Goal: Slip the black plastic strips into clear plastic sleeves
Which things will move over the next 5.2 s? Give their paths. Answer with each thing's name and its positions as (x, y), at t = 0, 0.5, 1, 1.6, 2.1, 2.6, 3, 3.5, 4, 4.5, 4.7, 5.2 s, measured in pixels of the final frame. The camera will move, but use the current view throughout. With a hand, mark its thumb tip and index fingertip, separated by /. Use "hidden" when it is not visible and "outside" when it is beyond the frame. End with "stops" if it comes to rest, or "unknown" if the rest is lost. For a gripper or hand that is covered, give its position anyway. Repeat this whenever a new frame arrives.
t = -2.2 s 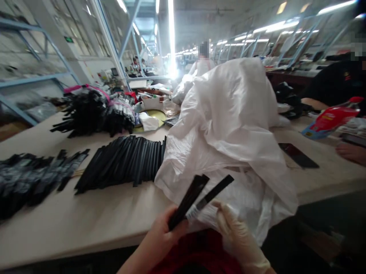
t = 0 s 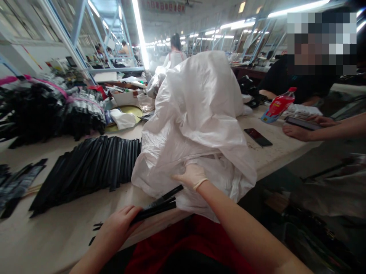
bunch of black plastic strips: (144, 214) (145, 210) (146, 205) (146, 193) (195, 193) (197, 188) (187, 182) (205, 191) (176, 172) (174, 161) (179, 162) (190, 168)
bunch of clear plastic sleeves: hidden (199, 163) (202, 174) (206, 178) (213, 194) (226, 208) (251, 214) (231, 239) (281, 230) (263, 227) (253, 226) (253, 218)
black plastic strip: (154, 204) (156, 199) (158, 195) (156, 198) (160, 203) stops
clear plastic sleeve: (157, 202) (158, 198) (161, 194) (156, 198) (158, 202) stops
left hand: (139, 218)/(143, 215) (140, 213)/(147, 201) (142, 208)/(149, 198) (149, 203)/(146, 198) (206, 193)/(202, 192) (204, 195)/(203, 190) (201, 187)/(198, 186) (220, 200)/(213, 196) (184, 182)/(182, 179) (176, 169)/(176, 162) (181, 170)/(179, 163) (191, 176)/(189, 165)
right hand: (173, 176)/(187, 170) (199, 164)/(200, 163) (200, 172)/(197, 176) (200, 174)/(206, 177) (208, 176)/(208, 187) (214, 198)/(209, 205) (239, 194)/(236, 197) (219, 239)/(208, 235) (274, 219)/(263, 208) (254, 198)/(251, 202) (240, 197)/(238, 200) (253, 193)/(245, 184)

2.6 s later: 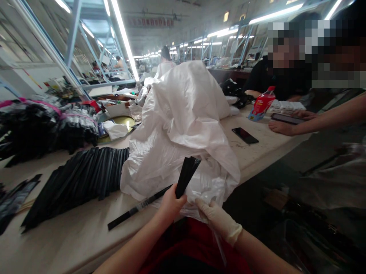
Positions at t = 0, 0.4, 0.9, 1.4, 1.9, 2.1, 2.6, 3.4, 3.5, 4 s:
bunch of black plastic strips: (181, 190) (170, 185) (185, 192) (159, 176) (161, 166) (167, 167) (177, 171) (162, 184) (164, 188) (177, 188)
bunch of clear plastic sleeves: (207, 207) (225, 211) (202, 235) (247, 223) (234, 222) (227, 222) (228, 214) (214, 212) (211, 201) (199, 205)
left hand: (187, 196)/(186, 192) (182, 189)/(180, 188) (198, 200)/(193, 197) (166, 185)/(166, 183) (163, 173)/(164, 167) (169, 174)/(167, 167) (178, 179)/(176, 168) (177, 177)/(173, 173) (178, 181)/(176, 177) (187, 191)/(187, 184)
right hand: (194, 198)/(192, 206) (215, 192)/(213, 196) (189, 236)/(182, 234) (241, 213)/(235, 204) (227, 195)/(225, 199) (217, 195)/(216, 198) (226, 190)/(223, 183) (205, 188)/(206, 189) (200, 186)/(200, 189) (188, 190)/(183, 201)

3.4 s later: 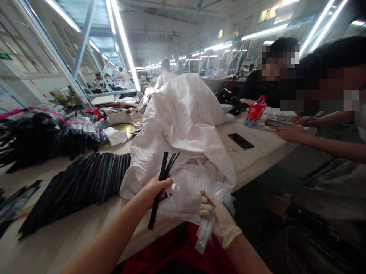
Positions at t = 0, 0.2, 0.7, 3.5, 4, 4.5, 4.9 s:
bunch of black plastic strips: (160, 187) (163, 192) (175, 191) hidden hidden (176, 195) (175, 188)
bunch of clear plastic sleeves: (210, 215) (208, 204) (196, 207) hidden hidden (201, 209) (194, 223)
left hand: (175, 180)/(171, 177) (176, 184)/(174, 181) (184, 194)/(184, 188) unknown
right hand: (202, 191)/(203, 192) (197, 190)/(197, 192) (185, 193)/(181, 204) unknown

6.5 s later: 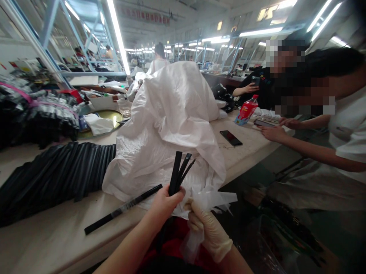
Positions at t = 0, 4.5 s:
bunch of black plastic strips: (174, 186) (163, 184)
bunch of clear plastic sleeves: (201, 213) (185, 219)
left hand: (186, 191)/(183, 193) (172, 187)/(169, 191)
right hand: (193, 204)/(188, 204) (170, 208)/(168, 213)

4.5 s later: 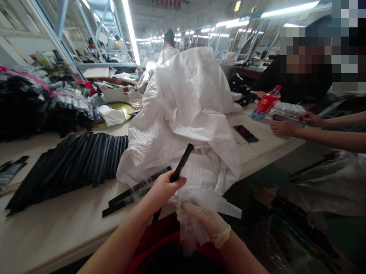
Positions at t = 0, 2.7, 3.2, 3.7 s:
bunch of black plastic strips: (175, 177) (140, 191) (168, 193) (171, 183)
bunch of clear plastic sleeves: (199, 213) (202, 203) (193, 211) (191, 218)
left hand: (185, 180)/(181, 184) (143, 196)/(145, 195) (172, 191)/(172, 196) (188, 177)/(184, 184)
right hand: (183, 201)/(180, 206) (196, 181)/(187, 183) (181, 194)/(180, 194) (171, 231)/(173, 229)

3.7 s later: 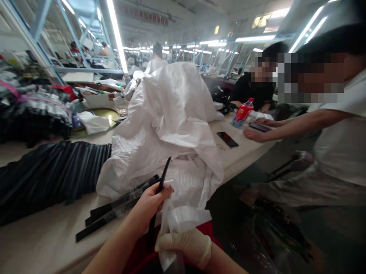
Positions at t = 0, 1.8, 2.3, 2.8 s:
bunch of black plastic strips: (158, 192) (173, 211) (171, 208) (167, 212)
bunch of clear plastic sleeves: (178, 227) (205, 207) hidden hidden
left hand: (175, 185)/(172, 192) (167, 221)/(170, 229) (161, 219)/(166, 219) (160, 222)/(161, 232)
right hand: (157, 243)/(160, 241) (188, 191)/(186, 188) unknown

